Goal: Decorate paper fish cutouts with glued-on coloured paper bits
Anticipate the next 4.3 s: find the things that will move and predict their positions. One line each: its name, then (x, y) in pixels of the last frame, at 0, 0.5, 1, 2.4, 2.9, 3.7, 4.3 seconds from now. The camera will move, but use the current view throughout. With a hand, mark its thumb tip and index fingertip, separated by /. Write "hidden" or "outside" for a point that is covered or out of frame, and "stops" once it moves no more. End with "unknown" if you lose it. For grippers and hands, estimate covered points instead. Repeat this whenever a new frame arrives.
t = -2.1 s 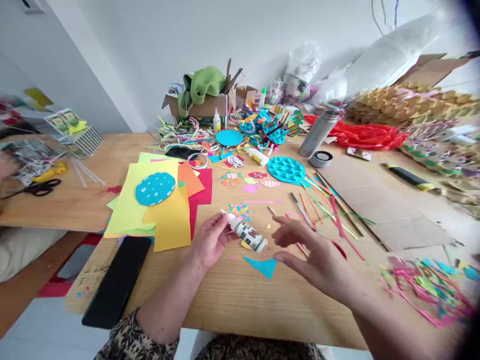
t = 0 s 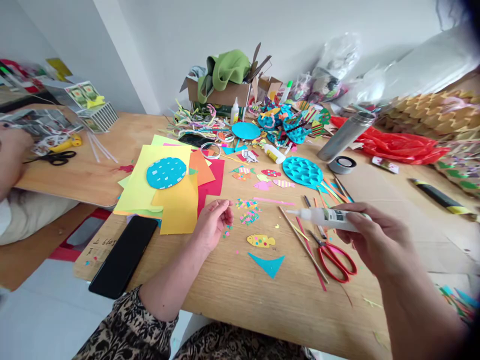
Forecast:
white glue bottle with black-printed label: hidden (303, 217) hidden (355, 250) (330, 265) (332, 284) (340, 286)
left hand: (231, 204)/(231, 207) (232, 205)/(231, 208) (232, 205)/(232, 208) (246, 234)/(257, 235) (265, 291)/(273, 287) (268, 307)/(276, 282) (269, 307)/(276, 282)

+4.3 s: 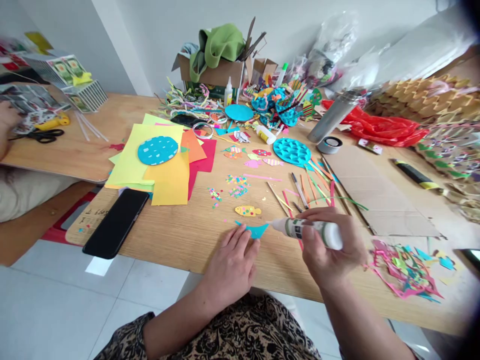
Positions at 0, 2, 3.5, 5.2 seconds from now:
white glue bottle with black-printed label: (310, 231) (318, 226) (282, 189) (309, 212)
left hand: (252, 262)/(260, 242) (252, 261)/(259, 243) (253, 256)/(265, 234) (253, 254)/(260, 238)
right hand: (287, 223)/(293, 222) (296, 219)/(294, 215) (290, 170)/(288, 181) (292, 208)/(300, 212)

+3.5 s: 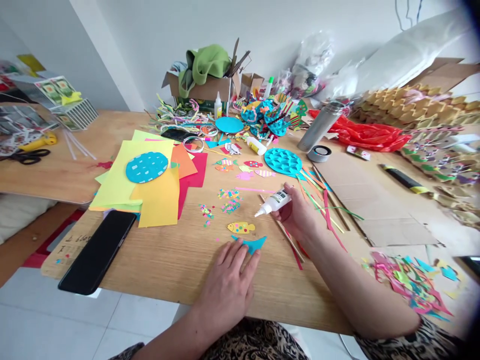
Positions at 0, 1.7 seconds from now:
white glue bottle with black-printed label: (275, 203) (303, 231)
right hand: (282, 183)/(281, 194) (285, 227)/(294, 230)

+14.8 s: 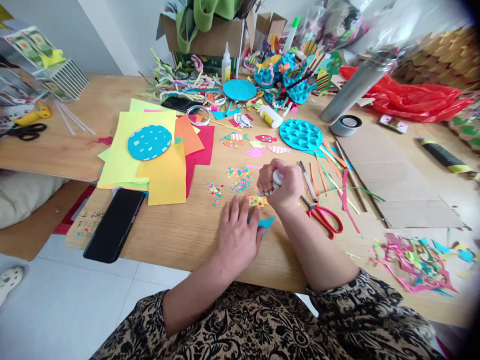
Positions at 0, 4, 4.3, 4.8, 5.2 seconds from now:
white glue bottle with black-printed label: (276, 179) (277, 181) (282, 178) (267, 167) (260, 177)
left hand: (264, 228)/(258, 208) (263, 229)/(258, 209) (262, 229)/(258, 209) (259, 226)/(256, 209) (250, 208)/(239, 190)
right hand: (271, 167)/(269, 185) (271, 165)/(268, 184) (302, 151)/(289, 172) (297, 151)/(282, 157) (284, 153)/(271, 164)

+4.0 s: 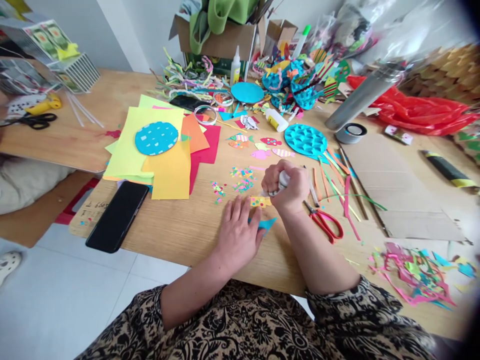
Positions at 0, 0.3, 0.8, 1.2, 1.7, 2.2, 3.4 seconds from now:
white glue bottle with black-printed label: (281, 181) (286, 179) (272, 168) (264, 176) (259, 186) (260, 188) (278, 198)
left hand: (264, 229)/(260, 208) (263, 229)/(260, 209) (260, 225)/(258, 208) (253, 206)/(244, 187) (253, 196)/(250, 182) (257, 199)/(251, 197) (272, 210)/(272, 187)
right hand: (276, 165)/(272, 184) (308, 154)/(294, 174) (302, 153)/(287, 158) (291, 154)/(276, 165) (280, 169)/(265, 175) (265, 189)/(259, 187) (282, 200)/(280, 196)

